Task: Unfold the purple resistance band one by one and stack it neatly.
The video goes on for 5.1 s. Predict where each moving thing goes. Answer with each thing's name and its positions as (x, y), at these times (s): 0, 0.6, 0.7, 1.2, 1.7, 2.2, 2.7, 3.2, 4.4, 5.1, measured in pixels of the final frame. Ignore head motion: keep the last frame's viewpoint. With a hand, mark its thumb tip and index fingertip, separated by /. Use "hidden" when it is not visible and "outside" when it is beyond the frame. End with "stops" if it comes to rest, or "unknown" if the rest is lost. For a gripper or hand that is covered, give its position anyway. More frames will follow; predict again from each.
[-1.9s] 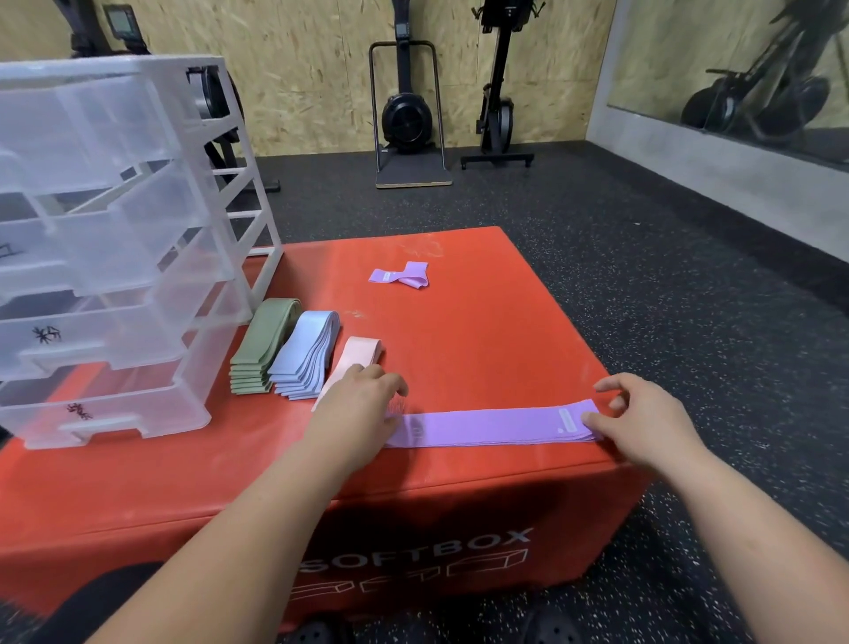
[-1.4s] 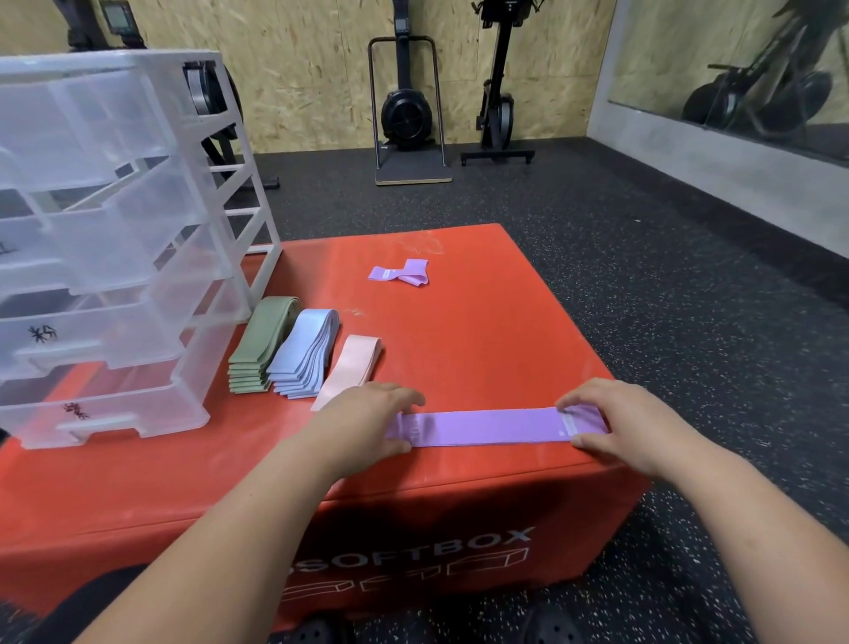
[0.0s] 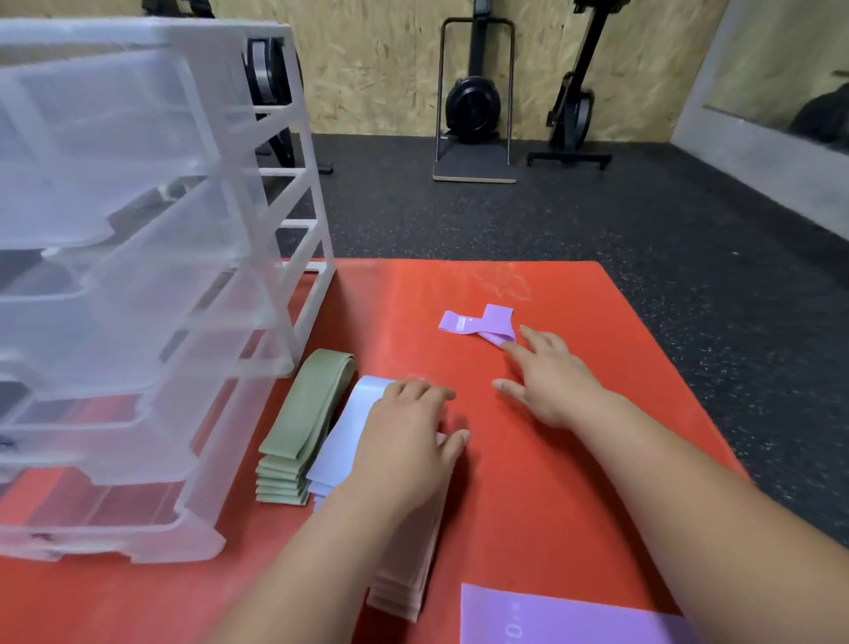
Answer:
single purple resistance band: (482, 324) (494, 346) (508, 374) (592, 435) (595, 498) (637, 509) (629, 488) (683, 503) (637, 627) (638, 642)
left hand: (463, 429)/(451, 394) (474, 415)/(460, 382) (482, 418)/(469, 383) (553, 468)/(538, 400) (580, 470)/(580, 461) (619, 478)/(632, 428) (621, 478)/(622, 476) (567, 533)/(566, 520) (476, 591)/(481, 567) (507, 605)/(515, 574)
right hand: (495, 380)/(504, 340) (516, 352)/(513, 336) (528, 352)/(522, 340) (611, 414)/(613, 399) (609, 476)/(603, 468) (649, 486)/(645, 482) (664, 505)/(666, 473) (755, 501)/(764, 465) outside/(838, 640) outside/(789, 605)

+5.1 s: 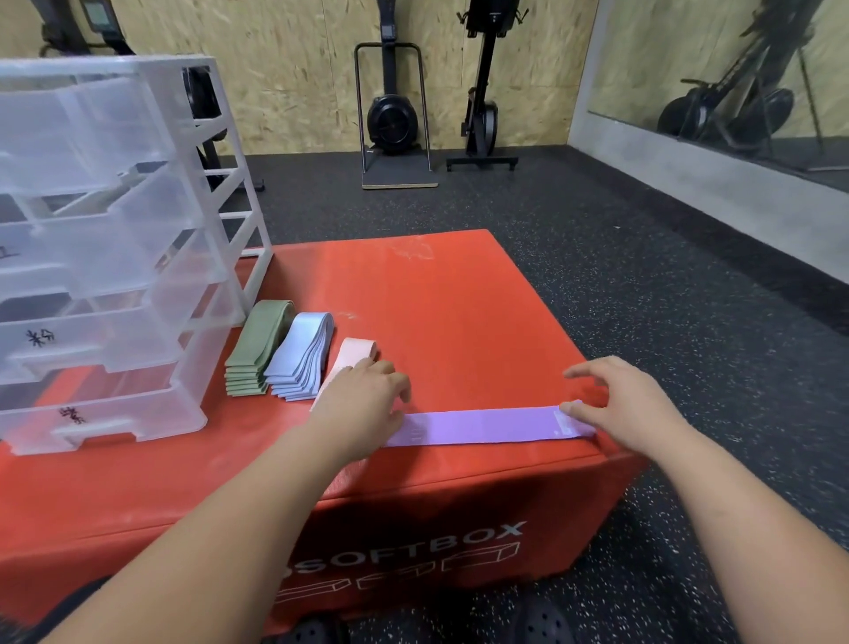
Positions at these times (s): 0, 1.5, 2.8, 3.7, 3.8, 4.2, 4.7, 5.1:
stack of purple resistance bands: (488, 429) (495, 424) (494, 421) (459, 416) (456, 415) (449, 417) (454, 425) (464, 426)
left hand: (402, 409)/(408, 395) (428, 439)/(437, 418) (465, 383)/(469, 379) (447, 387)/(451, 370) (440, 385)/(443, 370) (395, 396)/(399, 386) (399, 421)/(408, 406) (443, 443)/(450, 398)
right hand: (562, 415)/(563, 381) (573, 417)/(582, 400) (549, 386)/(542, 349) (470, 451)/(470, 368) (468, 449)/(467, 374) (481, 437)/(461, 386) (483, 444)/(470, 403) (483, 445)/(472, 402)

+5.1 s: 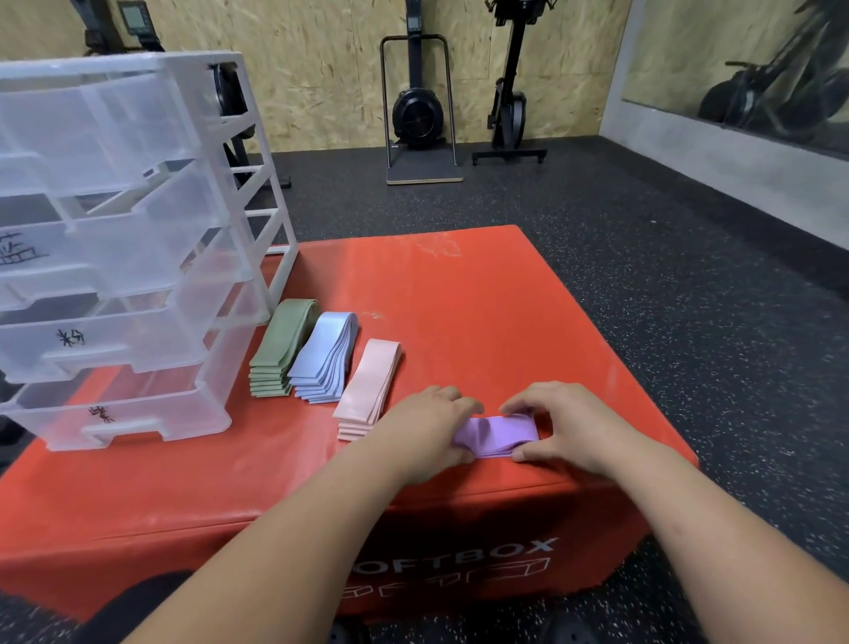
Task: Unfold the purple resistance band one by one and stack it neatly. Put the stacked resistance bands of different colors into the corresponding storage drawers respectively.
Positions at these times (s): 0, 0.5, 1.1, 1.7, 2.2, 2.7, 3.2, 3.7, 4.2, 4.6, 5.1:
stack of purple resistance bands: (494, 436) (494, 435) (495, 424) (453, 439) stops
stack of green resistance bands: (281, 347) (281, 347) (281, 347) (281, 347) (281, 347) (289, 310) (263, 291) (189, 259) outside outside outside
clear plastic drawer labeled 绿 (green): (77, 133) (77, 133) (77, 133) (77, 133) (77, 133) (77, 133) (77, 133) (77, 133) (77, 133) (77, 133) outside
left hand: (470, 454)/(478, 406) (473, 455)/(481, 402) (490, 467)/(466, 424) (309, 447)/(284, 393) (292, 330)/(271, 309) (286, 326)/(285, 319) (272, 313)/(263, 295) (188, 229)/(156, 191) outside outside outside
right hand: (514, 458)/(502, 411) (516, 442)/(510, 395) (514, 424)/(501, 393) (415, 416)/(422, 375) (310, 317)/(319, 289) (304, 314)/(316, 306) (284, 303)/(280, 283) (218, 209)/(209, 173) outside outside outside

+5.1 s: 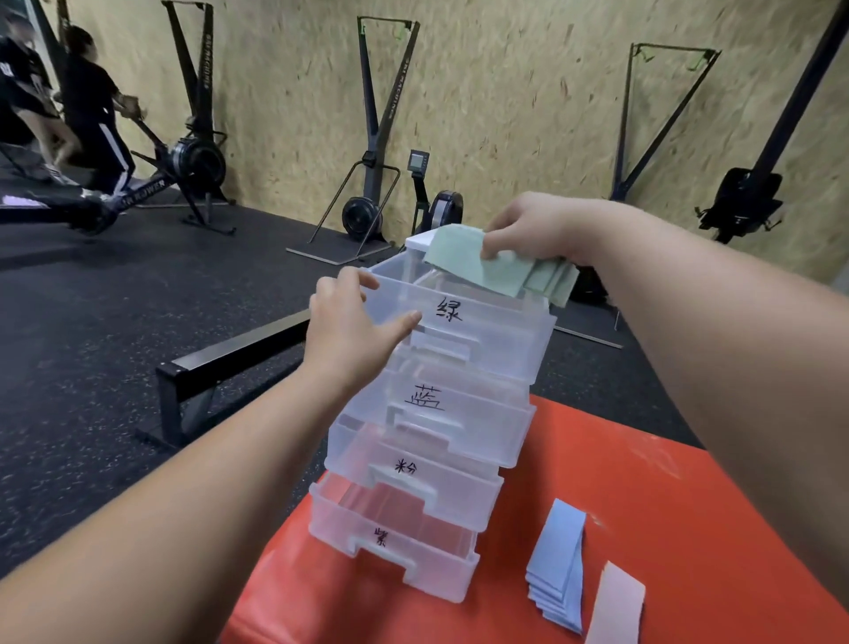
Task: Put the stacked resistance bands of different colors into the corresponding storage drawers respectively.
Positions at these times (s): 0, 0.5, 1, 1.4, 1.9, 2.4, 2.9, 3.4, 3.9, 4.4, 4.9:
stack of green resistance bands: (497, 266) (464, 319) (460, 316) (464, 307) stops
stack of blue resistance bands: (557, 562) (557, 562) (557, 562) (557, 562) (557, 562) (557, 562) (557, 562) (558, 564) (563, 565) (599, 536) (655, 538)
left hand: (417, 312)/(376, 287) (422, 319)/(376, 290) (430, 321)/(383, 294) (439, 311)/(395, 288) (545, 398)/(500, 361) (621, 643)/(586, 567) (567, 546)/(532, 504) (547, 537)/(542, 534) (556, 550)/(529, 504) (581, 517)/(577, 487) (650, 496)/(627, 483)
right hand: (482, 255)/(482, 257) (455, 316)/(456, 319) (452, 310)/(462, 318) (501, 260)/(503, 262) (641, 429)/(639, 403) (660, 622)/(655, 574) (587, 545)/(598, 507) (570, 541)/(573, 509) (576, 541)/(574, 515) (618, 533)/(613, 500) (669, 502)/(637, 484)

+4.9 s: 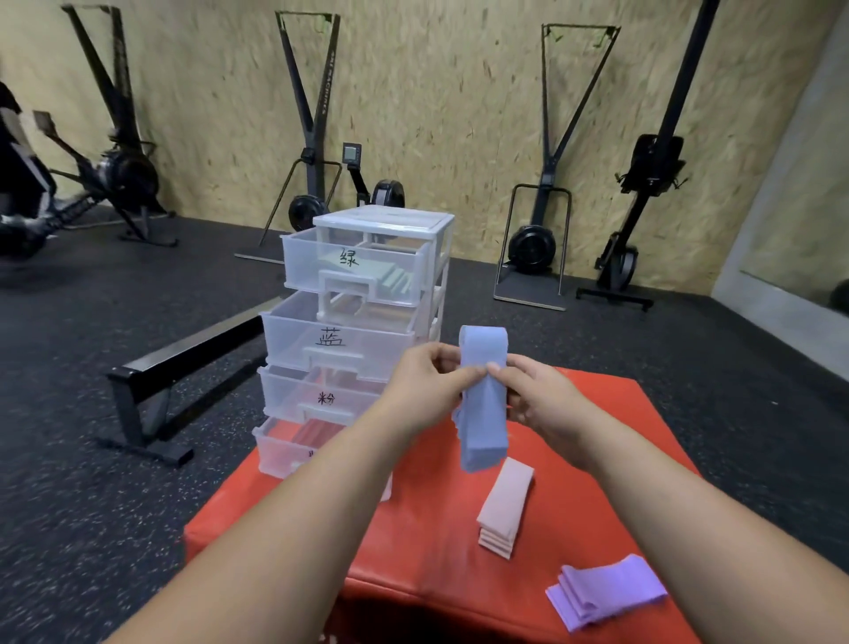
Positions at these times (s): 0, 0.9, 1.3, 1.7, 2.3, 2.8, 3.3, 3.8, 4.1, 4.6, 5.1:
stack of blue resistance bands: (483, 396) (357, 309) (350, 307) (354, 341) (362, 331) stops
stack of pink resistance bands: (505, 505) (505, 505) (505, 505) (505, 505) (505, 505) (505, 505) (505, 505) (506, 508) (508, 506) (505, 501) (469, 449)
clear plastic drawer labeled 蓝 (blue): (340, 337) (342, 339) (340, 339) (341, 340) (349, 322) stops
left hand: (480, 370)/(470, 367) (341, 369)/(303, 352) (345, 365)/(302, 350) (350, 358)/(299, 346) (363, 341)/(312, 329) (455, 418)/(426, 388) (497, 510)/(478, 483) (502, 502)/(494, 484) (501, 503)/(495, 486) (504, 481)/(486, 453) (464, 422)/(456, 417)
right hand: (490, 370)/(476, 366) (347, 302)/(352, 306) (340, 301)/(339, 299) (349, 327)/(348, 326) (419, 306)/(409, 296) (505, 419)/(497, 405) (527, 507)/(529, 474) (512, 490)/(519, 465) (521, 487)/(524, 469) (519, 477)/(513, 462) (476, 432)/(467, 422)

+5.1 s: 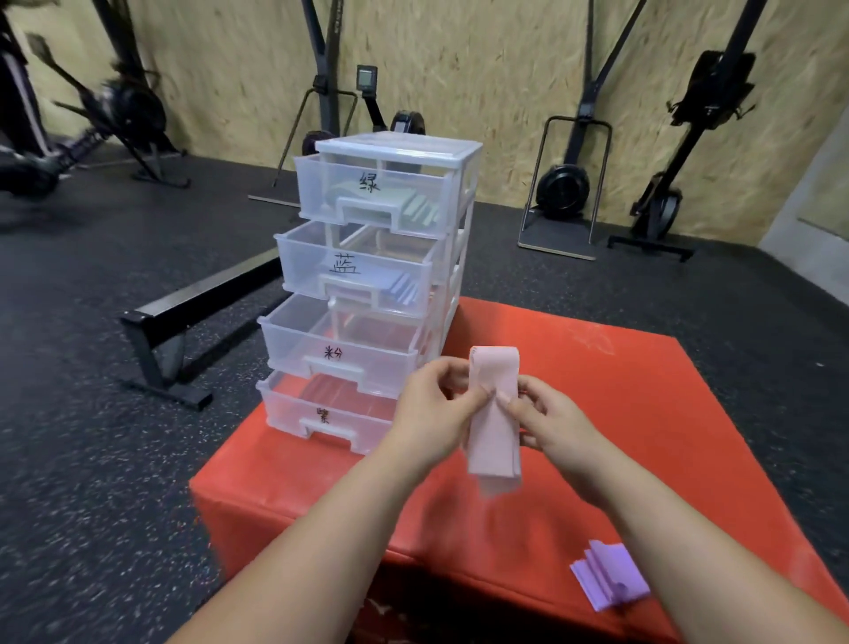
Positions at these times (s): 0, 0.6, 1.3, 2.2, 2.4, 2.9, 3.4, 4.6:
stack of purple resistance bands: (613, 574) (613, 574) (613, 574) (613, 574) (613, 574) (637, 570) (652, 572) (385, 406)
stack of pink resistance bands: (494, 417) (356, 318) (341, 344) (363, 334) stops
clear plastic drawer labeled 粉 (pink): (344, 347) (341, 350) (347, 352) (357, 331) stops
left hand: (489, 387)/(480, 380) (332, 373)/(308, 363) (361, 372)/(307, 356) (398, 369)/(349, 349) (468, 420)/(435, 392) (601, 558)/(594, 521) (629, 596)/(627, 560) (334, 395)/(326, 404)
right hand: (503, 398)/(492, 386) (360, 309)/(347, 307) (351, 341)/(346, 344) (473, 372)/(466, 359) (513, 424)/(509, 409) (668, 552)/(676, 524) (672, 576)/(680, 560) (384, 391)/(376, 388)

